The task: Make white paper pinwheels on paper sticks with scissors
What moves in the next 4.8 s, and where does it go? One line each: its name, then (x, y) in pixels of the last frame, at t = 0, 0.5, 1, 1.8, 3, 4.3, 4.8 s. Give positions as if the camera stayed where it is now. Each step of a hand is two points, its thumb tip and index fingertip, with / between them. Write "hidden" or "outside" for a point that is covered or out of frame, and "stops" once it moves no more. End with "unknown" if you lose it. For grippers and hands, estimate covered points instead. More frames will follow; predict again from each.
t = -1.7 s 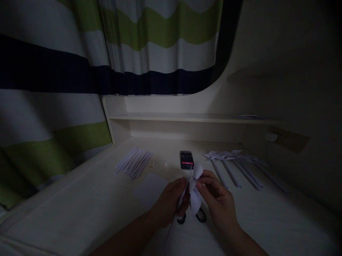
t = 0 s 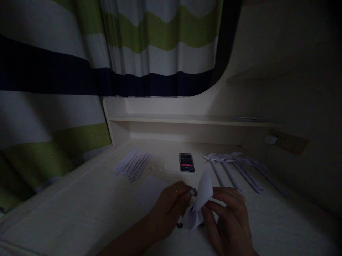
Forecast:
white paper pinwheel head: (199, 200) (196, 199) (199, 198) (199, 199) (198, 199) (167, 164) (177, 154)
rolled white paper stick: (192, 193) (191, 189) (190, 192) (191, 193) hidden (172, 205) (184, 193)
left hand: (191, 194)/(197, 206) (191, 193)/(191, 189) (191, 191)/(187, 192) (191, 196)/(187, 196) (191, 197)/(187, 200) (173, 171)/(172, 172) (184, 181)/(186, 179)
right hand: (207, 205)/(205, 207) (208, 201)/(204, 206) (206, 201)/(203, 206) (205, 201)/(202, 201) (201, 201)/(204, 207) (172, 207)/(176, 210) (185, 195)/(186, 197)

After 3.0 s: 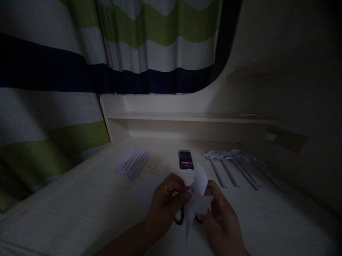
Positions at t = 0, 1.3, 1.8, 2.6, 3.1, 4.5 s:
white paper pinwheel head: (196, 197) (165, 163) (176, 152) (205, 150) (203, 155) (203, 156)
rolled white paper stick: hidden (166, 217) (193, 203) (217, 170) (213, 169) (215, 176)
left hand: (189, 195)/(185, 198) (171, 169)/(171, 171) (182, 179)/(184, 177) (182, 182)/(182, 179) (184, 184)/(184, 182) (183, 185)/(183, 184)
right hand: (200, 199)/(202, 205) (170, 205)/(175, 208) (183, 192)/(185, 195) (211, 175)/(210, 177) (212, 176)/(210, 178) (216, 176)/(212, 177)

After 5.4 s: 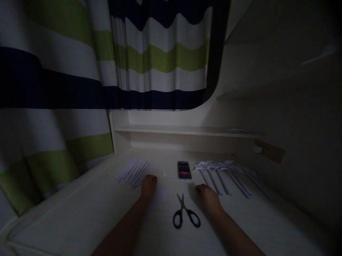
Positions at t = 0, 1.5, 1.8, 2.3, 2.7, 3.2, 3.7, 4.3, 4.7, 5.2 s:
white paper square: (154, 198) (153, 197) (153, 196) (160, 184) (175, 184) (185, 175) (174, 168) (175, 169) (176, 169) (180, 168)
black-handled scissors: (184, 209) (184, 209) (184, 209) (184, 209) (184, 209) (184, 209) (184, 209) (184, 207) (185, 200) (182, 196)
left hand: (156, 179)/(157, 178) (151, 189)/(149, 182) (150, 188)/(149, 182) (152, 174)/(151, 175) (165, 176)/(161, 175) (171, 176)/(176, 178) (174, 182)/(174, 185) (173, 181)/(172, 182) (173, 182)/(172, 181) (179, 182)/(184, 182)
right hand: (198, 190)/(197, 193) (189, 196)/(190, 201) (188, 197)/(189, 203) (187, 194)/(188, 201) (184, 189)/(182, 188) (192, 183)/(193, 189) (190, 188)/(190, 197) (193, 213)/(190, 205) (195, 204)/(192, 202) (186, 196)/(182, 192)

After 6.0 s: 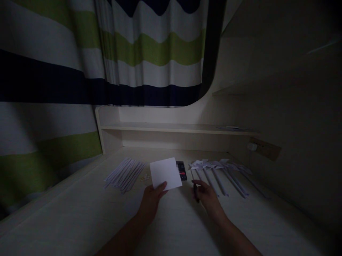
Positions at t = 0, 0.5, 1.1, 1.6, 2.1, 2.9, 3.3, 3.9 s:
white paper square: (166, 174) (182, 191) (163, 173) (157, 170) (158, 170) stops
black-handled scissors: (194, 186) (203, 184) (193, 189) (179, 201) stops
left hand: (167, 184)/(170, 184) (176, 194)/(181, 191) (169, 185)/(171, 190) (164, 181)/(165, 181) (165, 182)/(167, 184) stops
right hand: (190, 188)/(191, 182) (195, 184)/(198, 178) (187, 188)/(186, 185) (176, 207)/(174, 202) (176, 206)/(174, 203) (176, 208)/(174, 203) stops

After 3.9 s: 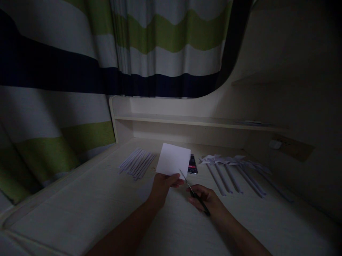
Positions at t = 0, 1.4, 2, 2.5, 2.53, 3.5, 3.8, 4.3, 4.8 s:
white paper square: (173, 161) (178, 165) (178, 165) (177, 166) (177, 166) (178, 166) (178, 166) (178, 166) (172, 164)
left hand: (179, 174)/(181, 176) (177, 172)/(176, 171) (178, 173)/(177, 171) (177, 173)/(177, 170) (177, 172)/(177, 170) (177, 173)/(178, 172) (178, 173)/(178, 171) (177, 173)/(177, 171) (172, 169)/(172, 167)

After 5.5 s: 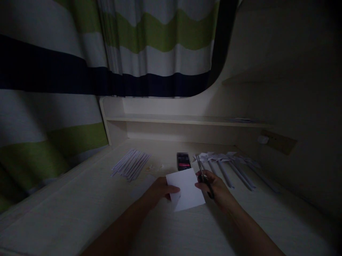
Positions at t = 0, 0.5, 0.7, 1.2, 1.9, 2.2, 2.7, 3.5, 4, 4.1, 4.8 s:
white paper square: (185, 189) (188, 172) (185, 173) (167, 165) (167, 161) (167, 161) (168, 161) (169, 161) (171, 163) stops
black-handled scissors: (203, 176) (211, 176) (209, 178) (191, 185) (186, 191) stops
left hand: (179, 189)/(181, 186) (177, 183)/(179, 175) (187, 191)/(191, 185) (171, 172)/(172, 174) (171, 172)/(175, 178) (172, 172)/(175, 175) (171, 171)/(175, 175) (172, 173)/(176, 177) (174, 175)/(178, 177) (174, 176)/(178, 178) (175, 176)/(176, 174)
right hand: (196, 184)/(198, 176) (201, 176)/(207, 171) (199, 178)/(204, 172) (185, 188)/(186, 184) (179, 197)/(180, 193) (180, 197)/(180, 193) (180, 196)/(181, 193) stops

